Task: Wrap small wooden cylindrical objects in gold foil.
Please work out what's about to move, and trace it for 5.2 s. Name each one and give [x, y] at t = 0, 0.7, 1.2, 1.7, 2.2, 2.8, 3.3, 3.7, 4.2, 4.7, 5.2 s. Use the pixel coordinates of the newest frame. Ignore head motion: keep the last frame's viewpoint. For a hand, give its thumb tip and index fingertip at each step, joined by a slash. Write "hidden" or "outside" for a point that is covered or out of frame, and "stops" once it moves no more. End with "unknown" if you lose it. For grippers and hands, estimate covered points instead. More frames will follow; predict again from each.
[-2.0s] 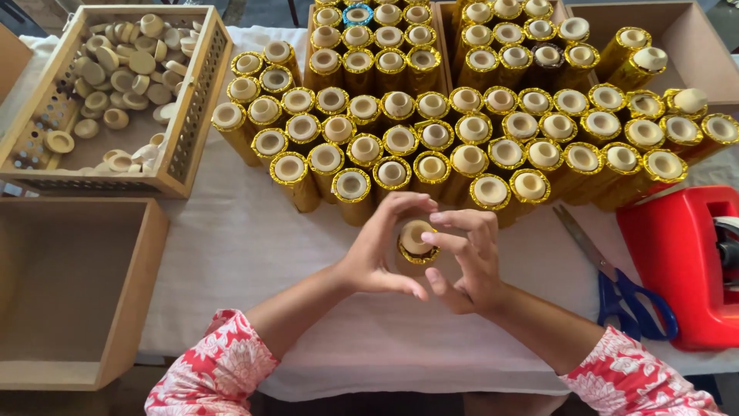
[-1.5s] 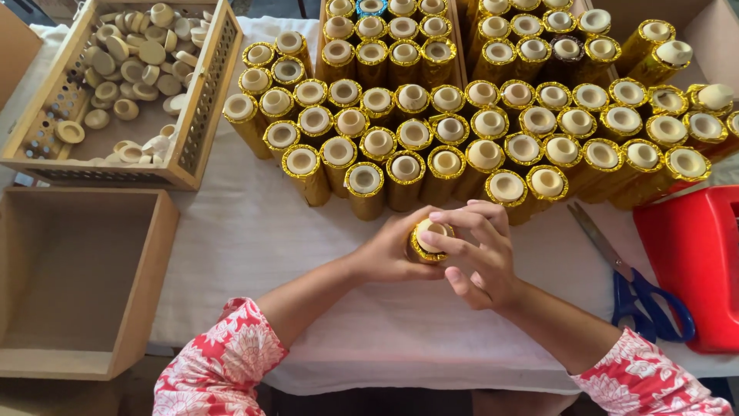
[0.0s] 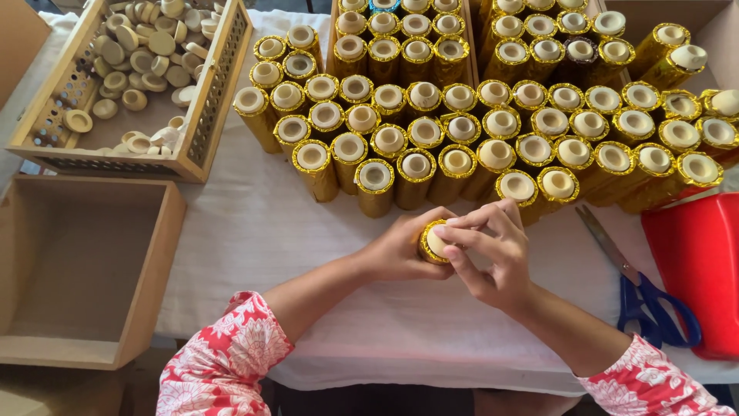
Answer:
gold foil-wrapped cylinder with wooden cap: [438, 243] [442, 241] [442, 239] [444, 243] [445, 241] [443, 243] [442, 243] [443, 243] [443, 244] [442, 244] [327, 251]
left hand: [453, 272]/[460, 231] [452, 273]/[460, 231] [455, 270]/[457, 227] [454, 273]/[453, 234] [458, 271]/[456, 231] [454, 280]/[463, 223] [453, 287]/[464, 225] [452, 281]/[463, 228] [436, 290]/[456, 224] [430, 278]/[445, 239] [341, 280]/[337, 240]
right hand: [446, 243]/[440, 229] [442, 248]/[436, 231] [443, 248]/[438, 230] [443, 249]/[441, 235] [443, 246]/[443, 237] [436, 258]/[445, 227] [444, 251]/[448, 224] [441, 252]/[443, 231] [444, 258]/[450, 223] [452, 324]/[447, 278] [452, 328]/[444, 278]

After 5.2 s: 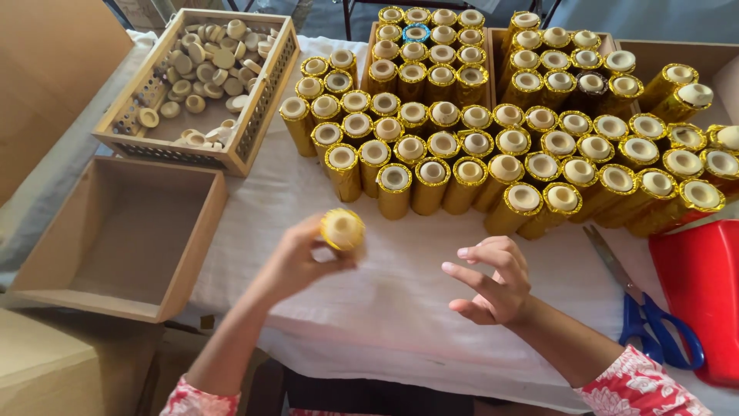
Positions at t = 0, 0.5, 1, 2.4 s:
gold foil-wrapped cylinder with wooden cap: [344, 235] [297, 148] stops
left hand: [354, 263]/[354, 227] [313, 170]/[296, 150] [318, 166]/[293, 143] [304, 171]/[264, 130]
right hand: [450, 308]/[448, 265] [437, 286]/[440, 255] [434, 278]/[438, 253] [431, 276]/[437, 256]

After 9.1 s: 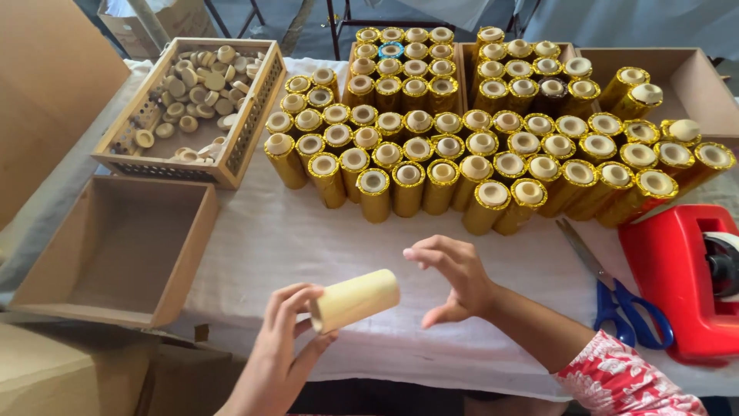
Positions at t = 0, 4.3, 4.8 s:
bare wooden cylinder: [354, 300] [399, 249] [402, 254]
right hand: [416, 322]/[404, 253] [413, 273]/[397, 234] [415, 272]/[399, 236]

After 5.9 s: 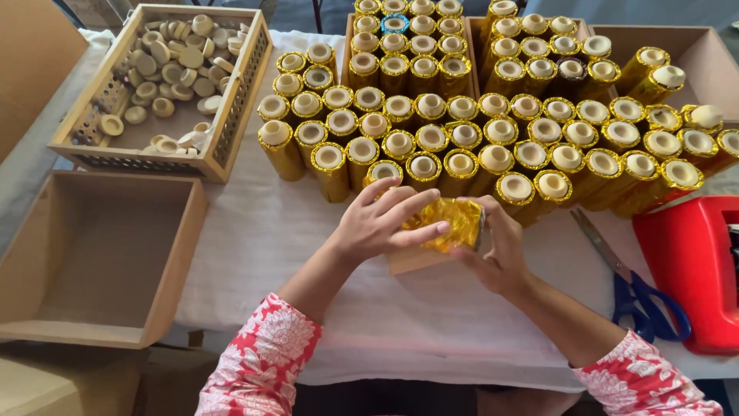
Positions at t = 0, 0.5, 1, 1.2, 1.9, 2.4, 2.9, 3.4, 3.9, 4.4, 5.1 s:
gold foil sheet with silver back: [441, 222] [444, 211] [455, 199] [457, 197] [462, 198] [464, 205] [464, 203] [455, 200] [449, 205] [449, 211] [452, 219]
left hand: [418, 218]/[450, 225] [420, 204]/[423, 177] [420, 216]/[425, 203] [431, 221]/[434, 205] [434, 219]/[437, 211] [435, 229]/[441, 210] [434, 229]/[439, 207] [437, 235]/[446, 217] [437, 233]/[453, 223] [426, 229]/[445, 218] [421, 218]/[440, 198]
right hand: [445, 250]/[462, 202] [469, 216]/[483, 191] [464, 232]/[495, 224] [442, 235]/[462, 218] [449, 223]/[469, 201] [460, 221]/[475, 213] [462, 223]/[472, 211] [430, 247]/[463, 206] [456, 228]/[459, 211] [458, 230]/[461, 225] [453, 228]/[477, 221]

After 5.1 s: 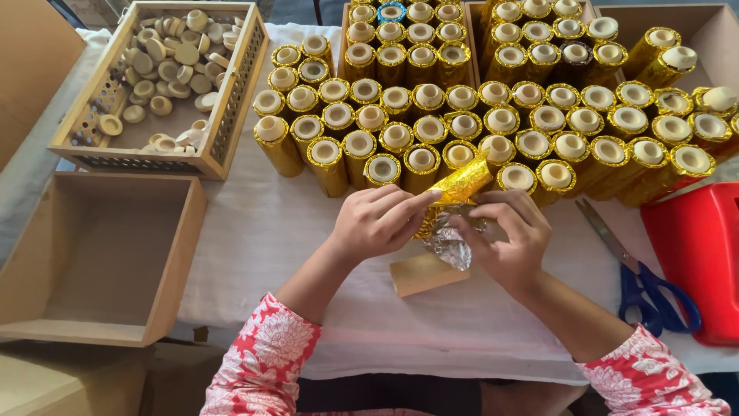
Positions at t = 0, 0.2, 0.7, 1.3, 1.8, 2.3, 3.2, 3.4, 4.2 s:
gold foil sheet with silver back: [450, 209] [446, 217] [444, 225] [439, 217] [448, 220] [452, 231] [435, 245] [420, 226] [397, 186]
left hand: [419, 208]/[438, 187] [436, 222]/[442, 192] [423, 220]/[411, 225] [440, 229]/[405, 185] [392, 202]/[387, 170] [384, 265]/[386, 172] [404, 221]/[389, 224] [350, 201]/[356, 214] [381, 215]/[362, 215]
right hand: [452, 218]/[476, 210] [459, 214]/[473, 208] [463, 218]/[468, 212] [474, 209]/[484, 207] [509, 194]/[525, 183] [484, 193]/[501, 187] [473, 254]/[495, 245] [445, 300]/[468, 279] [406, 307]/[400, 288]

